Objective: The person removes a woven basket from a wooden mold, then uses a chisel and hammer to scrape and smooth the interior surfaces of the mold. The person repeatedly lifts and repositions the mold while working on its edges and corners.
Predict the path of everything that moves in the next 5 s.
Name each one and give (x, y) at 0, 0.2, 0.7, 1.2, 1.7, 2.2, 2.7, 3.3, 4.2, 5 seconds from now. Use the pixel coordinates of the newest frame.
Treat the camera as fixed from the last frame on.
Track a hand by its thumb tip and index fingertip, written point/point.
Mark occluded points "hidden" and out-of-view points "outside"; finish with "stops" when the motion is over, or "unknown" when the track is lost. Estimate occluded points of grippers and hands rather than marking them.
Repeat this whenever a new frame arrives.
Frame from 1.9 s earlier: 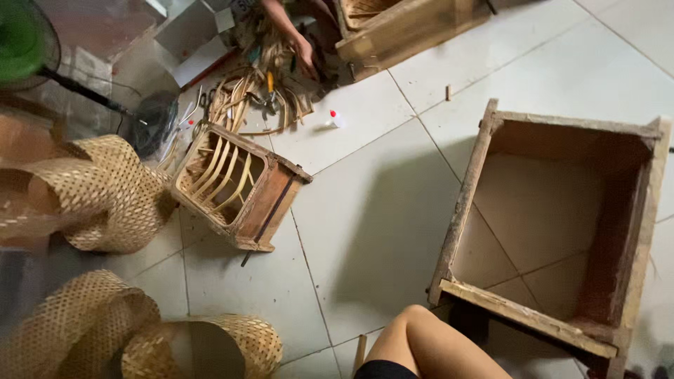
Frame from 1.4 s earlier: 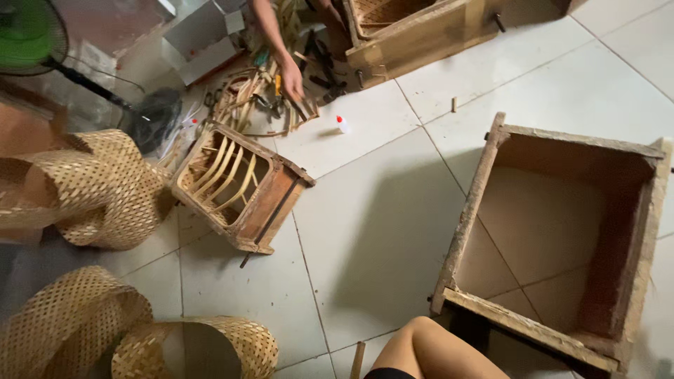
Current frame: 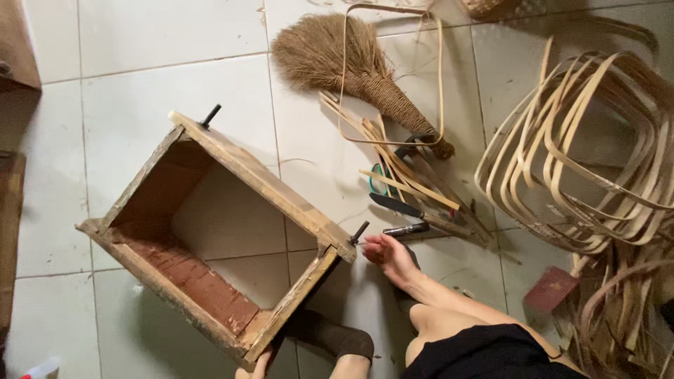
large wooden box mold: (216, 240) (216, 238) (218, 237) (218, 236) (216, 240) (222, 234) (226, 229) (225, 223) (252, 212) (285, 215)
dark metal socket wrench: (405, 228) (405, 228) (405, 228) (405, 228) (405, 228) (405, 228) (396, 222) (363, 230) hidden hidden
left hand: (268, 353)/(267, 337) (269, 354)/(260, 341) (267, 353)/(259, 350) (267, 354)/(264, 351) (267, 351)/(259, 345) (277, 353)/(277, 359) (275, 351)/(276, 350) (274, 348)/(281, 347) (291, 336)/(294, 329) (309, 345)/(302, 334)
right hand: (378, 230)/(363, 229) (377, 230)/(362, 230) (378, 231)/(362, 227) (379, 233)/(361, 228) (378, 236)/(362, 234) (352, 233)/(357, 231) (399, 229)/(393, 218) (363, 231)/(355, 228) (380, 232)/(378, 227) (396, 239)/(377, 227)

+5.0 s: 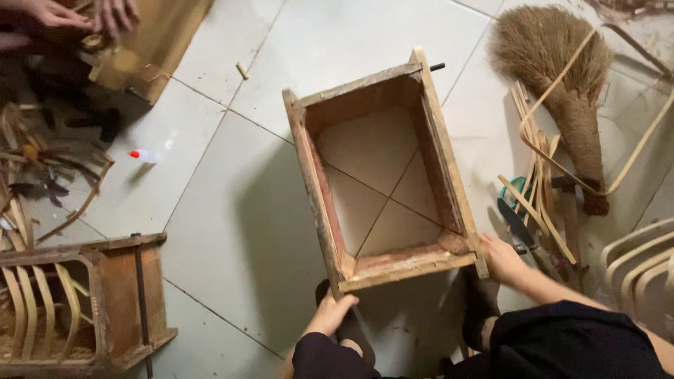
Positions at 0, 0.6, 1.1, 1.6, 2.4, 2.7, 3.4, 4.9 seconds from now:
large wooden box mold: (384, 177) (379, 183) (376, 180) (376, 185) (374, 197) (364, 203) (363, 197) (377, 197)
dark metal socket wrench: hidden hidden hidden (511, 257) (503, 260) (492, 212) (458, 73) (458, 71)
left hand: (352, 294)/(345, 281) (353, 306)/(349, 291) (353, 308)/(349, 292) (351, 307)/(348, 297) (345, 315)/(342, 300) (343, 323)/(342, 304) (280, 114)/(286, 123) (293, 108)/(284, 114)
right hand: (482, 263)/(470, 242) (478, 264)/(474, 251) (478, 274)/(475, 261) (478, 266)/(474, 254) (471, 273)/(467, 261) (472, 293)/(469, 283) (429, 75)/(425, 70) (415, 99)/(413, 98)

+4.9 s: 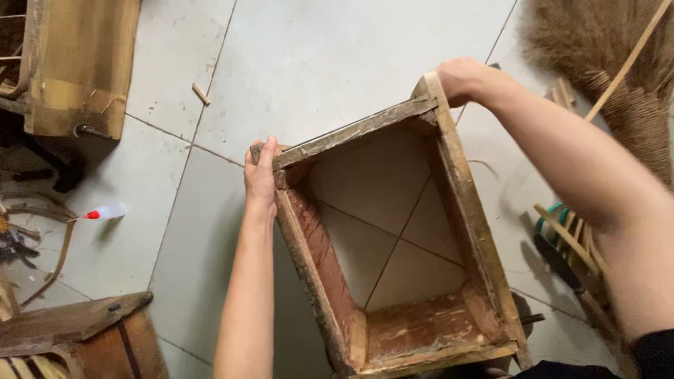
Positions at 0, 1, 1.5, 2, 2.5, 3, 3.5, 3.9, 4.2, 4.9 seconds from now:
large wooden box mold: (388, 237) (389, 238) (397, 232) (399, 229) (397, 237) (389, 239) (379, 220) (396, 219) (408, 249) (406, 262)
dark metal socket wrench: (484, 71) (485, 68) (485, 67) (481, 62) (503, 67) (499, 276) hidden hidden hidden hidden
wooden-handled chisel knife: (577, 286) (577, 286) (577, 286) (577, 286) (577, 286) (577, 286) (577, 286) (577, 286) (573, 283) outside
left hand: (271, 140)/(263, 140) (271, 142)/(265, 145) (275, 179)/(260, 165) (330, 282)/(296, 248) (302, 270)/(300, 236) (304, 250)/(310, 239) (331, 286)/(345, 272) (381, 312)/(385, 296) (407, 350)/(411, 323) (596, 358)/outside
right hand: (425, 105)/(422, 102) (425, 105)/(425, 104) (429, 96)/(424, 91) (433, 75)/(439, 74) (460, 80)/(462, 76) (474, 265)/(480, 218) (534, 205)/(565, 162) (541, 320)/(545, 309) (552, 287)/(562, 267) (588, 314)/(551, 310)

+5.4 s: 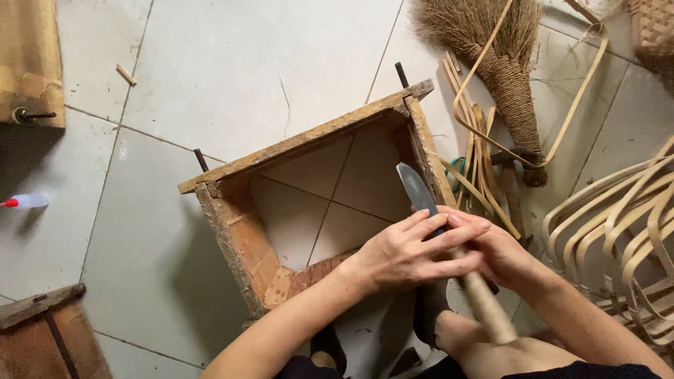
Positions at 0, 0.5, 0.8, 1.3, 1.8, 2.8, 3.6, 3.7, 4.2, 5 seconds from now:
wooden-handled chisel knife: (451, 247) (350, 228) (322, 221) (389, 248) (435, 306) (524, 316) (518, 305) (517, 303) (516, 300) (510, 299)
hammer with pointed steel head: (511, 183) (511, 183) (518, 176) (562, 172) (581, 250) (570, 261) (541, 263) (555, 257) (537, 258) (523, 257)
rectangular bamboo strip loop: (530, 77) (530, 77) (530, 77) (578, 66) (527, 61) stops
left hand: (456, 260)/(477, 255) (374, 218)/(358, 214) (353, 213)/(341, 218) (425, 244)/(406, 239) (484, 308)/(463, 297) (581, 346)/(540, 327) (560, 315)/(535, 309) (564, 314)/(537, 308) (570, 315)/(542, 303) (562, 309)/(534, 303)
right hand: (455, 217)/(427, 218) (505, 178)/(528, 157) (505, 182)/(532, 159) (551, 180)/(592, 135) (567, 224)/(573, 211) (574, 275)/(574, 250) (577, 282)/(567, 258) (585, 279)/(571, 257) (589, 275)/(575, 255) (581, 271)/(569, 253)

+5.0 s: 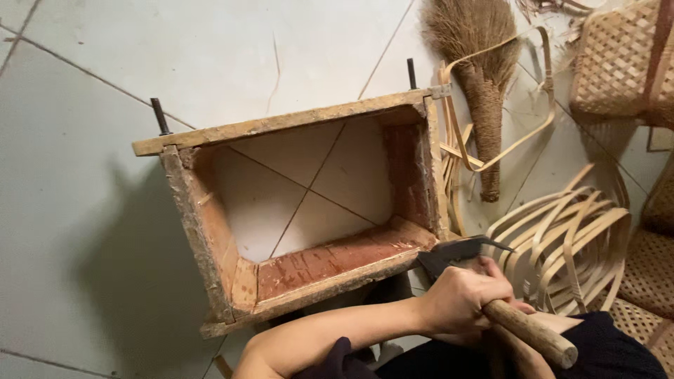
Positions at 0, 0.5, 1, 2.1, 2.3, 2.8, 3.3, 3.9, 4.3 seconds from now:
wooden-handled chisel knife: (490, 306) (480, 307) (485, 302) (477, 307) (477, 306) (471, 307) (469, 310) (463, 315) (456, 324)
hammer with pointed steel head: (470, 265) (456, 262) (481, 256) (486, 253) (481, 253) (457, 262) (447, 264) (451, 265) (466, 264)
left hand: (526, 316)/(499, 309) (517, 315)/(490, 307) (507, 305)/(490, 301) (511, 319)/(492, 311) (516, 314)/(482, 310) (507, 315)/(484, 310) (505, 313)/(481, 309) (498, 323)/(478, 315) (480, 329)/(465, 323)
right hand: (509, 280)/(497, 264) (501, 275)/(491, 259) (517, 281)/(497, 255) (485, 254)/(481, 251) (481, 264)/(488, 251) (473, 262)/(475, 251) (478, 270)/(475, 261) (480, 273)/(474, 268) (483, 272)/(473, 270)

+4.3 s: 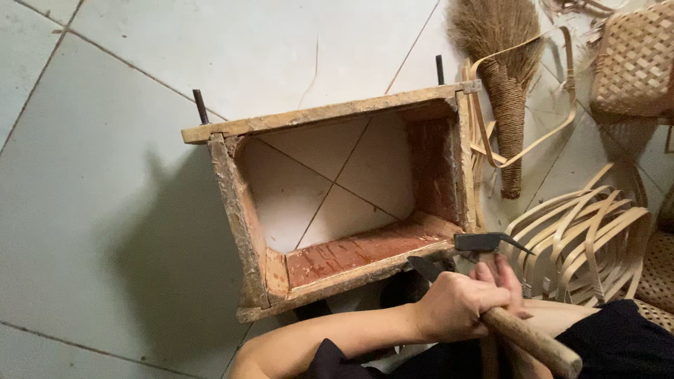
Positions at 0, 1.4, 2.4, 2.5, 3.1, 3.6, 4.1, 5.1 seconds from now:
wooden-handled chisel knife: (488, 313) (476, 323) (475, 319) (474, 319) (474, 317) (469, 326) (471, 320) (469, 318)
hammer with pointed steel head: (485, 260) (461, 269) (454, 266) (444, 270) (447, 265) (455, 267) (453, 267) (443, 270)
left hand: (512, 318)/(496, 313) (517, 351)/(508, 327) (510, 323)/(478, 316) (509, 322)/(483, 316) (508, 320)/(478, 314) (507, 334)/(475, 324) (505, 325)/(472, 320) (505, 322)/(474, 314)
right hand: (504, 268)/(493, 267) (486, 289)/(477, 268) (497, 287)/(465, 268) (511, 302)/(471, 273) (499, 286)/(476, 268) (485, 278)/(469, 258) (476, 272)/(465, 260) (507, 289)/(470, 267)

